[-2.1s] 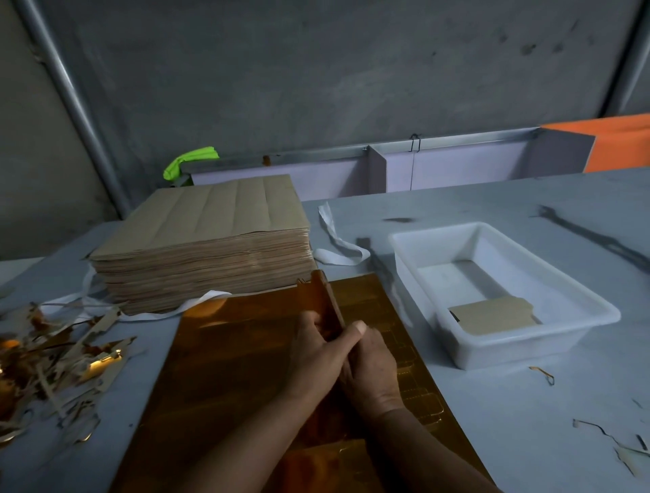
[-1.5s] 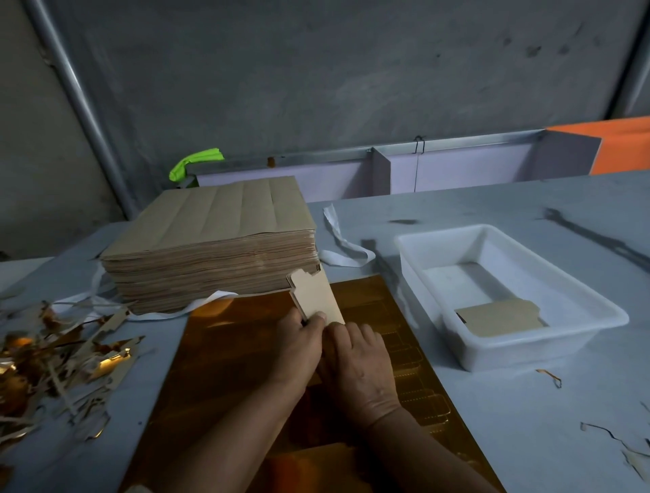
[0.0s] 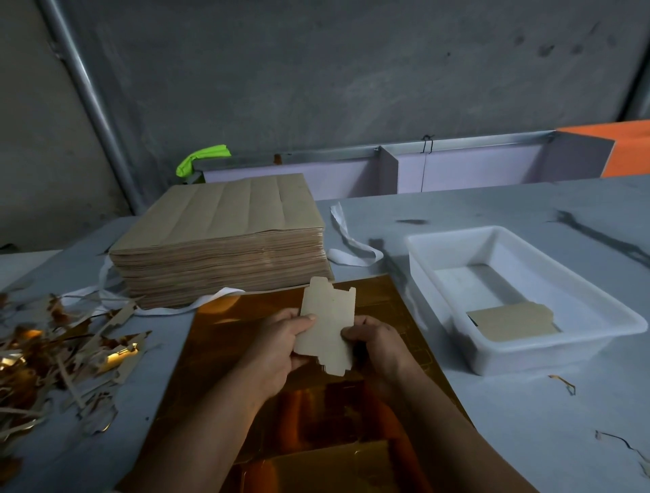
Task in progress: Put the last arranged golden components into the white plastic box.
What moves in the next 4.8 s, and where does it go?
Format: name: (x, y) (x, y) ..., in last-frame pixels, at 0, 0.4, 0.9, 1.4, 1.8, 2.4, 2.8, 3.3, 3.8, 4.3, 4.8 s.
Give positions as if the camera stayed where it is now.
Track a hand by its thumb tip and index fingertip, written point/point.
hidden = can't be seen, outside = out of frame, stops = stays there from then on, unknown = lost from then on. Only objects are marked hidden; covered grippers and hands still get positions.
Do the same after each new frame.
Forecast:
small stack of die-cut gold cardboard pieces with tan backs: (327, 325) (338, 322) (342, 324) (342, 324) (336, 326) (331, 343) (330, 347) (337, 340) (339, 321) (353, 312) (364, 306)
left hand: (315, 318)/(315, 312) (310, 318)/(315, 304) (326, 341)/(321, 298) (324, 336)/(316, 302) (319, 333)/(310, 308) (313, 352)/(319, 339) (313, 356)/(319, 346) (319, 348)/(326, 336) (321, 324)/(330, 306) (335, 316)/(339, 301) (350, 319)/(347, 306)
right hand: (337, 333)/(336, 329) (348, 339)/(345, 330) (351, 344)/(339, 332) (349, 342)/(344, 330) (342, 340)/(341, 332) (369, 318)/(357, 315) (368, 323)/(359, 322) (374, 312)/(364, 311) (372, 307)/(371, 306) (382, 301)/(382, 303) (371, 308)/(376, 290)

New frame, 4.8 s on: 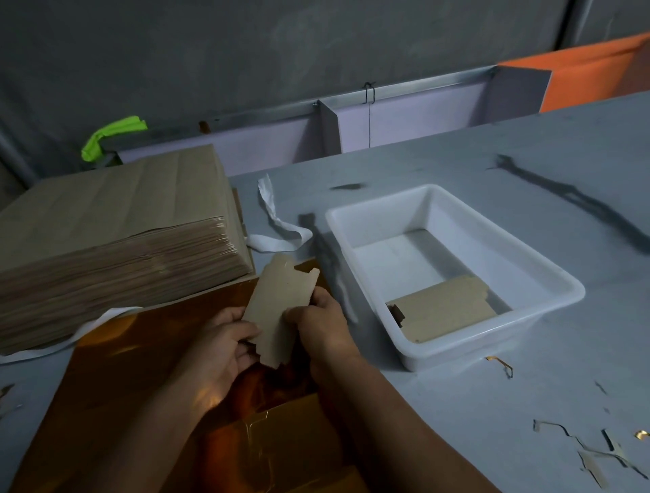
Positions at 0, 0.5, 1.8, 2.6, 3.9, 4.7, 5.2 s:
small stack of die-cut gold cardboard pieces with tan backs: (277, 309) (243, 353) (257, 315) (253, 315) (248, 318) (309, 251) (401, 250)
left hand: (261, 329)/(260, 310) (233, 310)/(246, 302) (226, 321)/(227, 320) (219, 328)/(223, 313) (212, 330)/(209, 314) (270, 268)/(270, 251) (364, 255)/(366, 241)
right hand: (285, 312)/(290, 287) (248, 338)/(238, 323) (278, 308)/(286, 303) (278, 309)/(284, 308) (293, 288)/(283, 292) (305, 305)/(291, 313) (303, 354)/(301, 353)

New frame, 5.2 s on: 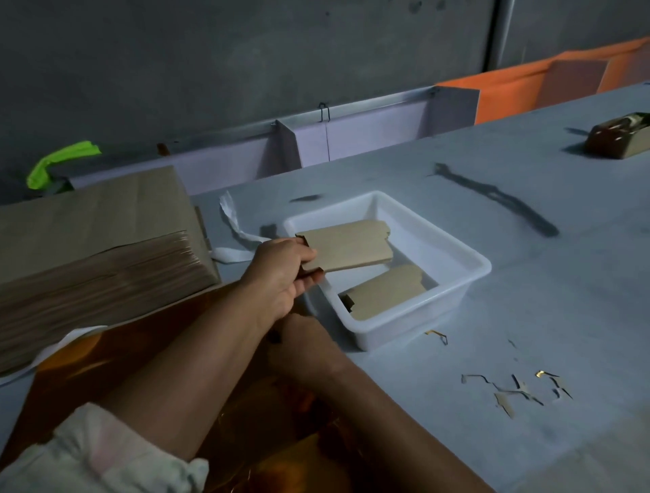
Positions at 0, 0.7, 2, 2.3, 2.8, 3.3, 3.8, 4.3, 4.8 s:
small stack of die-cut gold cardboard pieces with tan backs: (344, 246) (359, 246) (381, 288) (386, 284) (390, 287) (385, 290) (385, 286) (388, 283) (378, 265)
left hand: (314, 253)/(314, 241) (333, 255)/(331, 244) (347, 264)/(335, 267) (397, 293)/(372, 258) (384, 309)/(370, 285) (368, 279)/(363, 283) (371, 279)/(368, 281) (371, 277)/(372, 276) (362, 260)/(365, 260)
right hand: (266, 344)/(265, 344) (395, 238)/(394, 225) (415, 267)/(413, 266) (414, 269)/(409, 267) (409, 268)/(411, 262) (407, 261)/(410, 255) (400, 257)/(403, 257) (401, 250)/(403, 246) (398, 251)/(398, 252)

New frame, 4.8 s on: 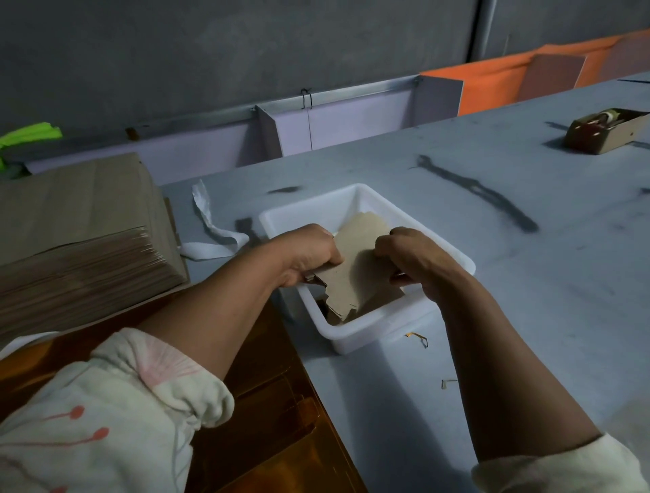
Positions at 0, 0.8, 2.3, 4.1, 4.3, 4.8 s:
small stack of die-cut gold cardboard pieces with tan backs: (355, 264) (360, 292) (370, 293) (366, 299) (372, 294) (373, 294)
left hand: (339, 259)/(343, 259) (344, 277)/(345, 280) (360, 318)/(368, 275) (374, 303)/(368, 262) (362, 310)/(365, 270) (362, 312)/(363, 277)
right hand: (377, 249)/(377, 250) (383, 254)/(386, 257) (367, 252)/(382, 265) stops

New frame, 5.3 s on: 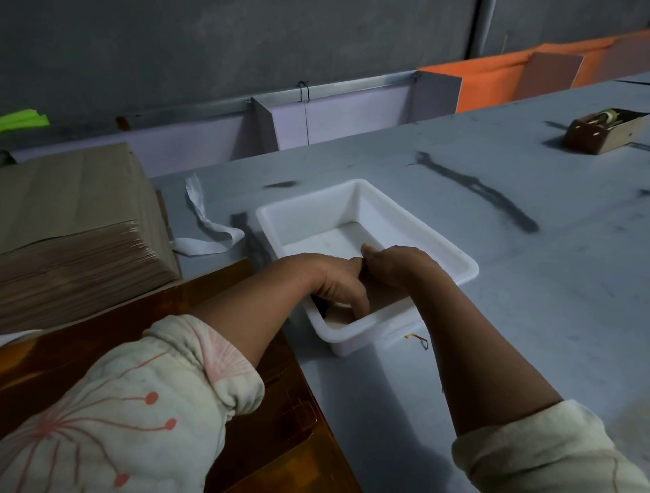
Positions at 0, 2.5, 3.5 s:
small stack of die-cut gold cardboard pieces with tan backs: (374, 295) (362, 307) hidden
left hand: (362, 315)/(362, 277) (399, 294)/(366, 275) (378, 291)/(358, 269)
right hand: (366, 243)/(385, 259) (366, 257)/(376, 273) (376, 240)/(388, 264)

